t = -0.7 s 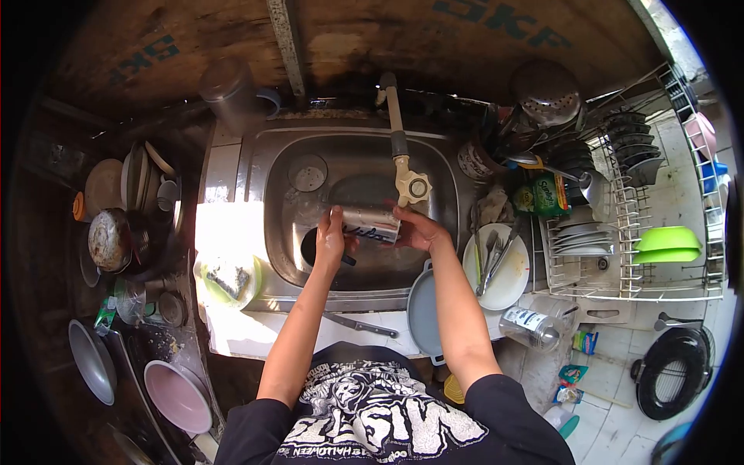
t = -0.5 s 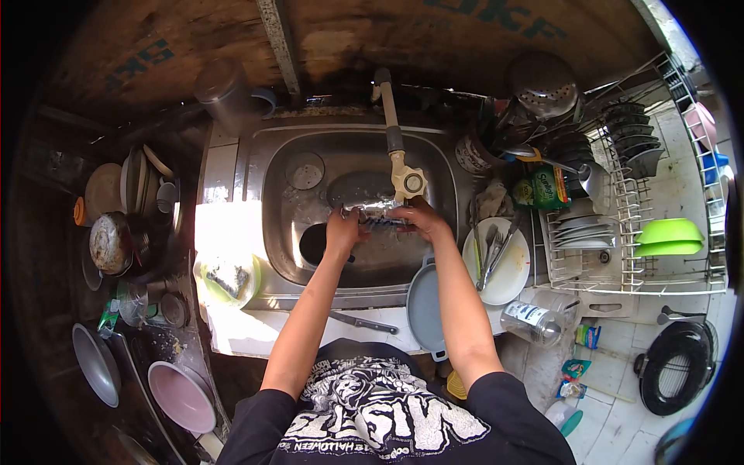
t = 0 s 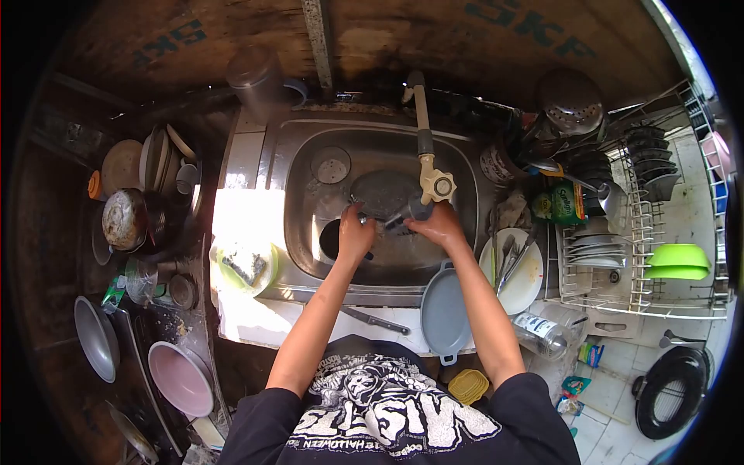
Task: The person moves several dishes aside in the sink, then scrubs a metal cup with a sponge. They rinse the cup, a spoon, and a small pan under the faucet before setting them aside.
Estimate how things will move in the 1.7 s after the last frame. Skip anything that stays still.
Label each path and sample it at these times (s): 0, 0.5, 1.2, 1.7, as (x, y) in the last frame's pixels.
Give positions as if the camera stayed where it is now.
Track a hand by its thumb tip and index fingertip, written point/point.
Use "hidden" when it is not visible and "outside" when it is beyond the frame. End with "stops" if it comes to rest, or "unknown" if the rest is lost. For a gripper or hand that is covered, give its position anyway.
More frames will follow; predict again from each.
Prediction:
metal cup with dark markings: (388, 217) (403, 223) (416, 226) (418, 233)
left hand: (370, 220)/(360, 205) (386, 235)/(379, 218) (406, 241)/(396, 215) (413, 218)/(415, 222)
right hand: (406, 227)/(422, 200) (412, 222)/(425, 196) (420, 222)/(428, 193) (429, 204)/(431, 217)

